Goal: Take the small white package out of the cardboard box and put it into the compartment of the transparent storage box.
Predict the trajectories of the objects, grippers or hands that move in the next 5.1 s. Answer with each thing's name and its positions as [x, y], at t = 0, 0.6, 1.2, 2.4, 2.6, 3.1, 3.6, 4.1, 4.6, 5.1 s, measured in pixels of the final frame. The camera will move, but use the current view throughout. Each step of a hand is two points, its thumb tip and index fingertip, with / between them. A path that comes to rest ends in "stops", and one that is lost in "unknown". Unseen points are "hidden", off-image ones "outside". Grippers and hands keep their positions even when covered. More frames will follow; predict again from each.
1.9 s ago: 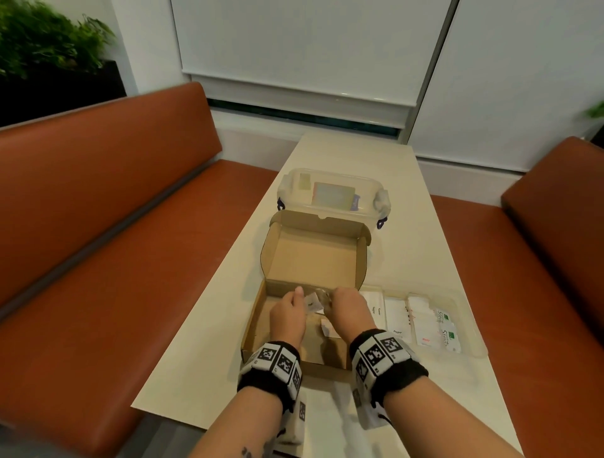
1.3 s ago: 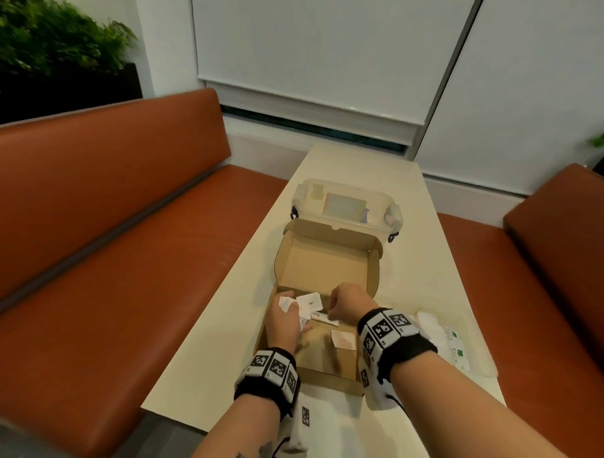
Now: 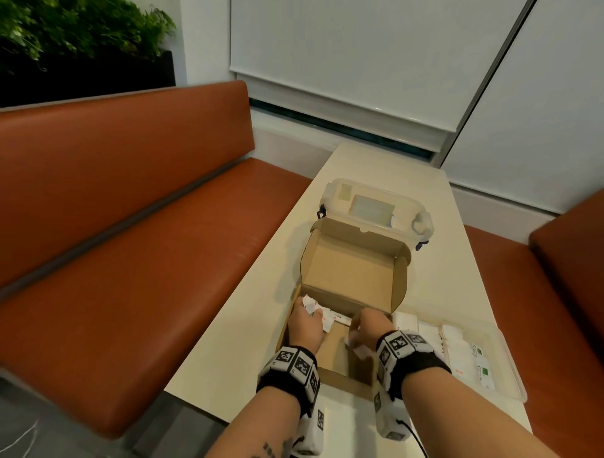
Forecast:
bunch of small white packets: [318, 311] [318, 306] [313, 302] [434, 311] [438, 308] [418, 299] [402, 295] [390, 290] [392, 292] [393, 297]
long white stick packet: [341, 318] [341, 318] [332, 322] [485, 340] [489, 337] [467, 314] [467, 306] [453, 331] [437, 334] [431, 336]
left hand: [319, 310]/[311, 301] [322, 314]/[319, 296] [305, 310]/[299, 289] [445, 315]/[450, 306] [458, 308]/[457, 306] [428, 297]/[425, 292] [418, 299]/[417, 288] [395, 292]/[395, 280] [395, 294]/[398, 280] [396, 300]/[398, 287]
right hand: [350, 339]/[351, 335] [338, 296]/[334, 300] [344, 327]/[347, 326] [452, 311]/[459, 309] [457, 307]/[463, 306] [435, 322]/[449, 319] [441, 311]/[448, 307] [420, 337]/[429, 331] [413, 348]/[413, 333] [407, 346]/[408, 328]

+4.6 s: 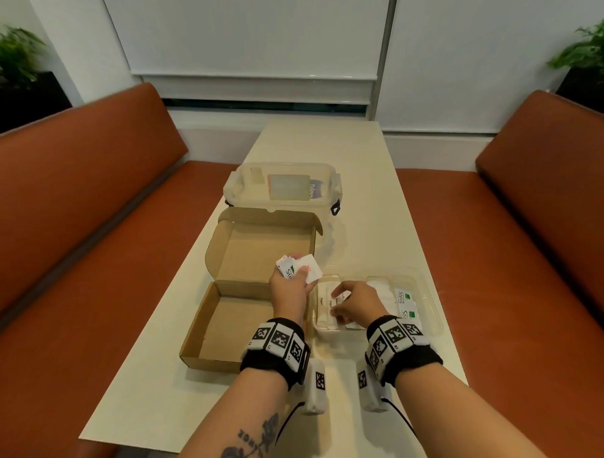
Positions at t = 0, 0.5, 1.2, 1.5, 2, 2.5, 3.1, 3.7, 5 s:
bunch of small white packets: [299, 268] [302, 273] [354, 284] [367, 285] [346, 285] [345, 285] [349, 288] [354, 292] [363, 288]
small white packet with red print: hidden hidden [375, 285] [385, 281] [399, 304] [386, 315] [380, 314] hidden hidden
left hand: [304, 269]/[302, 255] [306, 275]/[304, 262] [360, 286]/[363, 275] [375, 287]/[375, 277] [349, 284]/[347, 274] [349, 286]/[350, 275] [354, 289]/[356, 279] [365, 286]/[364, 289] [374, 284]/[372, 280]
right hand: [335, 315]/[334, 300] [330, 315]/[332, 296] [384, 280]/[388, 284] [388, 280]/[392, 282] [398, 309]/[397, 307] [398, 317]/[398, 316] [381, 318]/[387, 319] [367, 298]/[369, 281] [386, 288]/[393, 282]

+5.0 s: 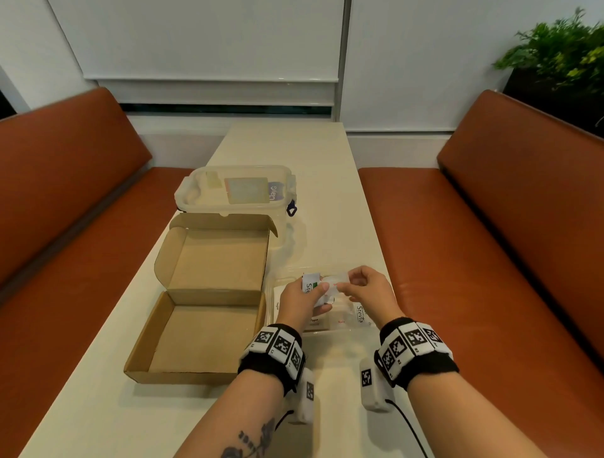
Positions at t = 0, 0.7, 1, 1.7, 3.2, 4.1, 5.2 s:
bunch of small white packets: [316, 286] [299, 287] [299, 287] [295, 288] [289, 286] [330, 295] [321, 293]
small white packet with red print: [333, 285] [337, 315] [335, 314] [338, 316] hidden hidden hidden
white pepper packet: hidden hidden hidden [325, 285] [312, 320] hidden hidden
white and green Stevia packet: hidden hidden hidden [290, 286] [281, 281] [332, 277] [359, 312]
left hand: [326, 282]/[325, 278] [305, 281]/[306, 277] [307, 280]/[307, 278] [307, 283]/[310, 277] [292, 274]/[304, 274] [331, 283]/[340, 285] [316, 290]/[324, 281]
right hand: [337, 285]/[344, 279] [336, 315]/[340, 315] [337, 315]/[340, 315] [338, 284]/[339, 286] [302, 282]/[302, 282] [336, 285]/[341, 283] [370, 308]/[363, 302]

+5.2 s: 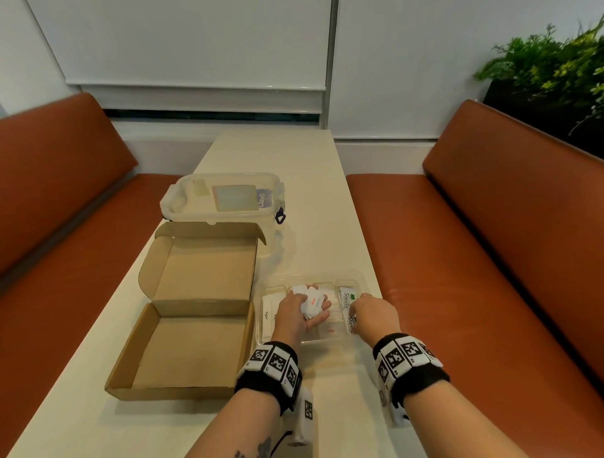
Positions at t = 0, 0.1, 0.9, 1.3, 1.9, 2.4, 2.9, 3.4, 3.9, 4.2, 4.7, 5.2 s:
bunch of small white packets: [311, 301] [310, 301] [302, 300] [299, 300] [299, 300] [300, 302] [303, 302] [296, 297] [291, 299] [292, 300] [293, 299] [300, 300]
small white packet with red print: hidden hidden [324, 301] [341, 307] [330, 321] [324, 322] hidden hidden hidden hidden hidden hidden
small white packet with red print: hidden hidden hidden hidden hidden hidden [314, 306] [316, 308] [331, 316] [327, 326] [328, 328] [330, 330]
left hand: [305, 299]/[313, 289] [306, 300]/[315, 289] [307, 299]/[313, 290] [300, 297]/[305, 288] [301, 298]/[305, 289] [300, 299]/[308, 289] [305, 298]/[312, 287] [313, 297]/[311, 288] [294, 290]/[300, 288] [295, 293]/[301, 289] [297, 291]/[303, 288] [297, 286]/[310, 285]
right hand: [359, 315]/[352, 309] [354, 310]/[349, 305] [334, 299]/[339, 298] [337, 318]/[333, 310] [336, 323]/[332, 322] [328, 324]/[327, 324] [320, 290]/[316, 286] [311, 308]/[323, 305] [331, 313]/[333, 316] [326, 324]/[330, 323] [331, 328]/[333, 327] [312, 295]/[318, 297]

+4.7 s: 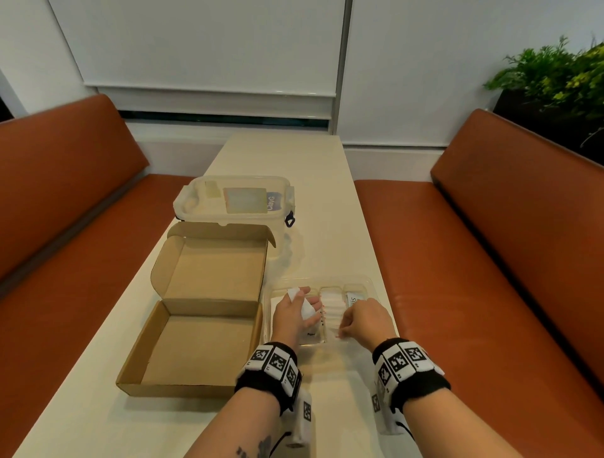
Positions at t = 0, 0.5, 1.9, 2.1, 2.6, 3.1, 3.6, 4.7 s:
small white packet: hidden hidden hidden hidden hidden [331, 316] [336, 328] [339, 335]
left hand: [305, 294]/[311, 291] [306, 289]/[319, 288] [300, 302]/[304, 285] [300, 302]/[301, 285] [303, 300]/[306, 284] [302, 300]/[303, 283] [266, 324]/[271, 285] [263, 321]/[273, 285]
right hand: [338, 332]/[340, 331] [320, 298]/[326, 301] [337, 324]/[336, 324] [336, 327]/[337, 326] [329, 313]/[333, 317] [335, 310]/[335, 313] [341, 324]/[339, 328] [387, 313]/[381, 300]

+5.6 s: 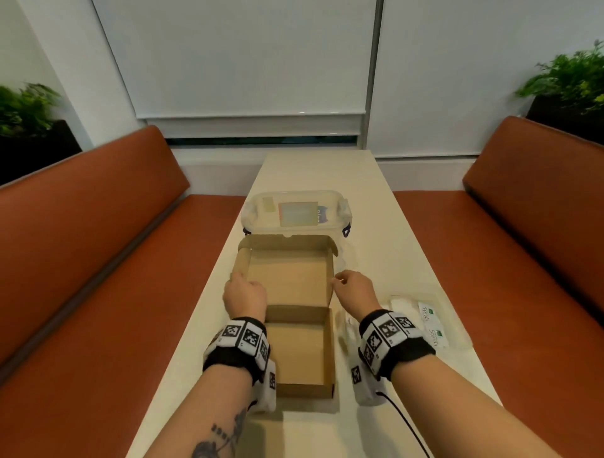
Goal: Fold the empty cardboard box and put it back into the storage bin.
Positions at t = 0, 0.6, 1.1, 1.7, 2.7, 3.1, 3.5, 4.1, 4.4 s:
brown cardboard box: [289, 312] [280, 316] [269, 334] [264, 323] [274, 324] [274, 323] [257, 303] [273, 211] [287, 188]
left hand: [246, 281]/[242, 272] [226, 260]/[236, 276] [200, 266]/[228, 281] [182, 266]/[226, 274] [229, 318]/[218, 316] [231, 316]/[231, 313] [210, 304]/[214, 296] [228, 212]/[233, 206] [246, 193]/[241, 185]
right hand: [333, 278]/[335, 276] [321, 272]/[323, 279] [327, 258]/[316, 277] [318, 258]/[308, 272] [311, 319]/[322, 310] [313, 320]/[318, 316] [295, 304]/[296, 288] [317, 210]/[333, 189] [326, 185]/[340, 164]

